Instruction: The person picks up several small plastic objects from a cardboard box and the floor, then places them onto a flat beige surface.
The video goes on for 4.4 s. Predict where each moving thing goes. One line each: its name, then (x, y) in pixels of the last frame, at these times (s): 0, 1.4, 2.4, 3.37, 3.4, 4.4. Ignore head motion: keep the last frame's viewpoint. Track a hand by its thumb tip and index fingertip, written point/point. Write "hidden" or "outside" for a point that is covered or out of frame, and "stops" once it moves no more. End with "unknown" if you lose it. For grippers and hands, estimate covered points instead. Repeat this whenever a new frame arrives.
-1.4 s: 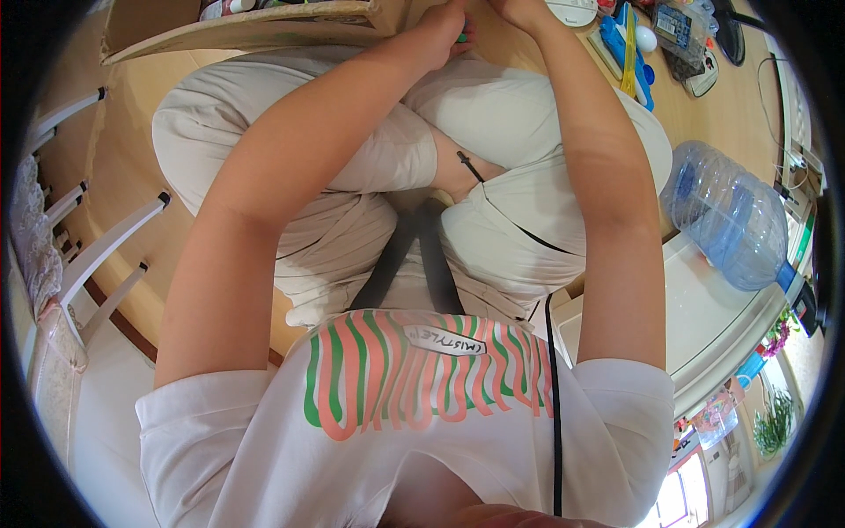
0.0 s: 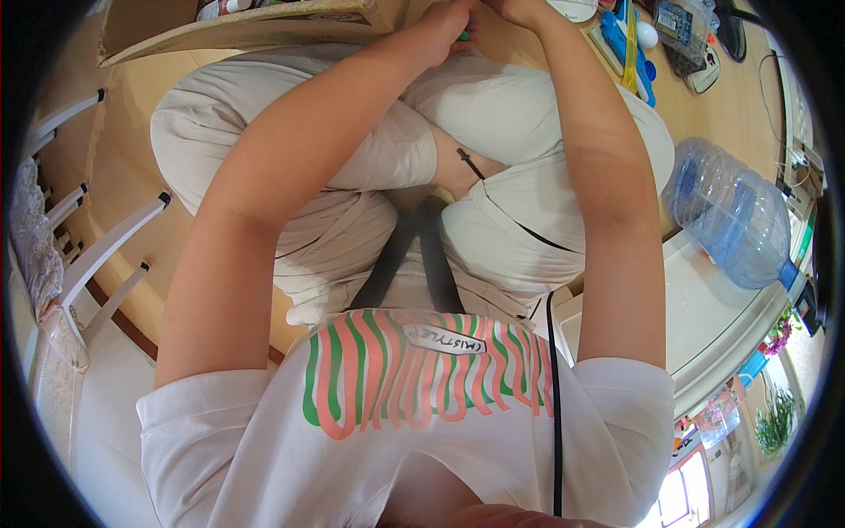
left hand: (468, 5)/(476, 19) (479, 9)/(483, 20) (489, 17)/(496, 31) stops

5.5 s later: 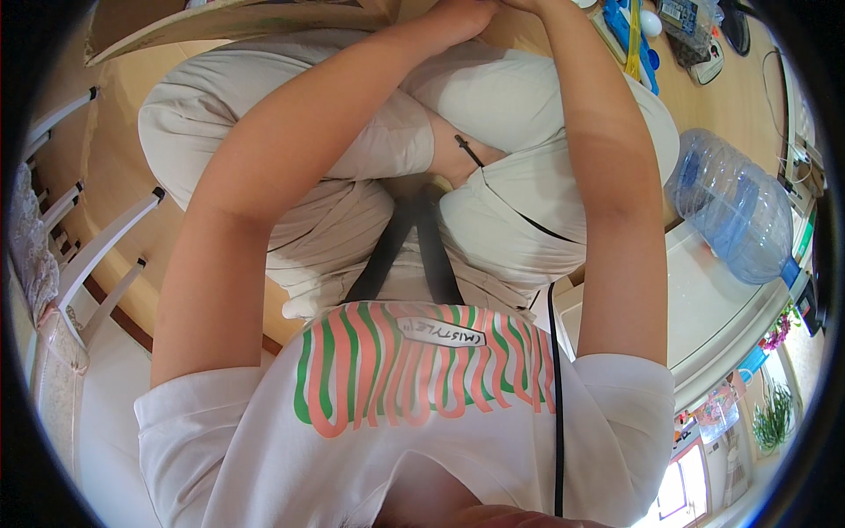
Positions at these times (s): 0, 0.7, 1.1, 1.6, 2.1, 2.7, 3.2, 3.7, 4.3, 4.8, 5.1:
small green plastic piece: hidden hidden hidden (474, 37) hidden hidden (457, 31) (460, 22) hidden hidden hidden
small blue plastic piece: hidden hidden hidden hidden (484, 20) (468, 26) (465, 24) hidden hidden hidden hidden
left hand: (487, 7)/(489, 18) (491, 28)/(494, 27) (492, 38)/(494, 35) (495, 12)/(491, 27) outside/(471, 7) (457, 1)/(468, 17) outside/(472, 5) outside/(479, 1) outside outside outside/(478, 1)
right hand: outside outside outside outside outside outside/(470, 8) outside/(465, 6) outside outside outside outside/(450, 2)

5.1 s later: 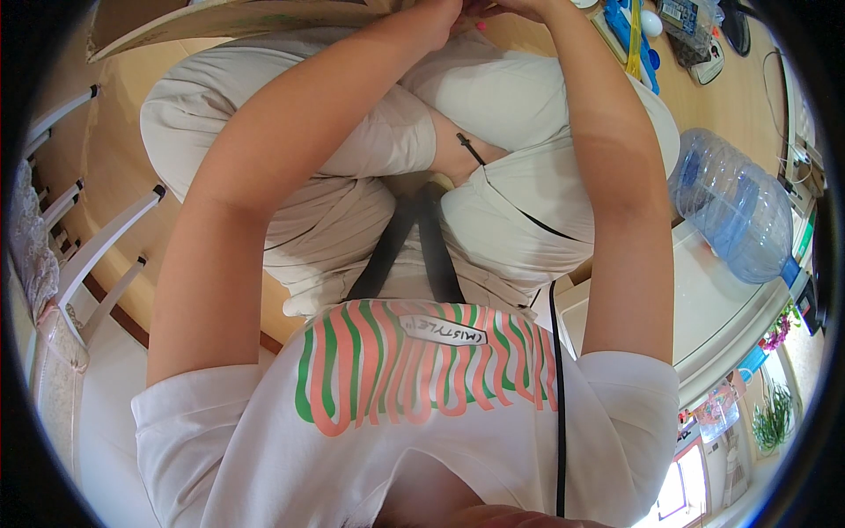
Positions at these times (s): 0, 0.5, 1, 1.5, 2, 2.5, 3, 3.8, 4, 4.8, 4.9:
right hand: outside/(453, 1) outside outside outside stops

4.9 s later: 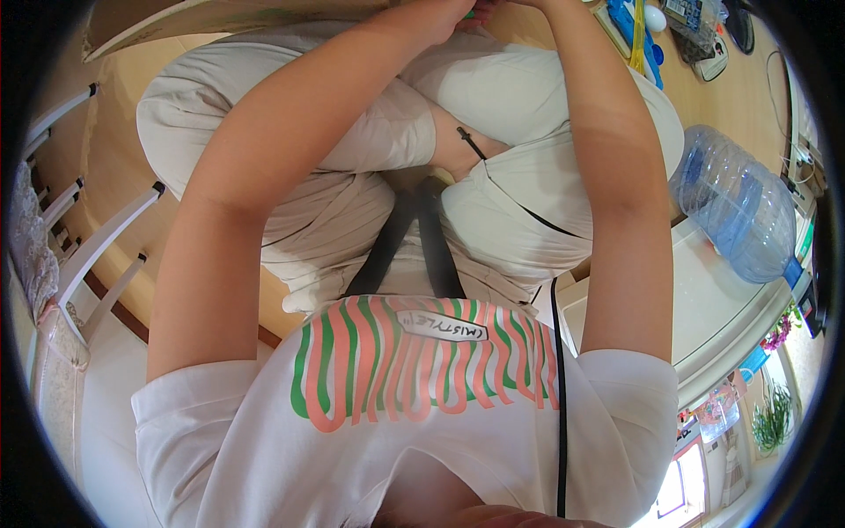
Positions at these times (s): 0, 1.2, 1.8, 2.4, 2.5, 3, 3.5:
small green plastic piece: (470, 15) hidden (473, 19) outside stops
left hand: outside outside outside (681, 57)/(640, 74) (721, 47)/(672, 67) unknown

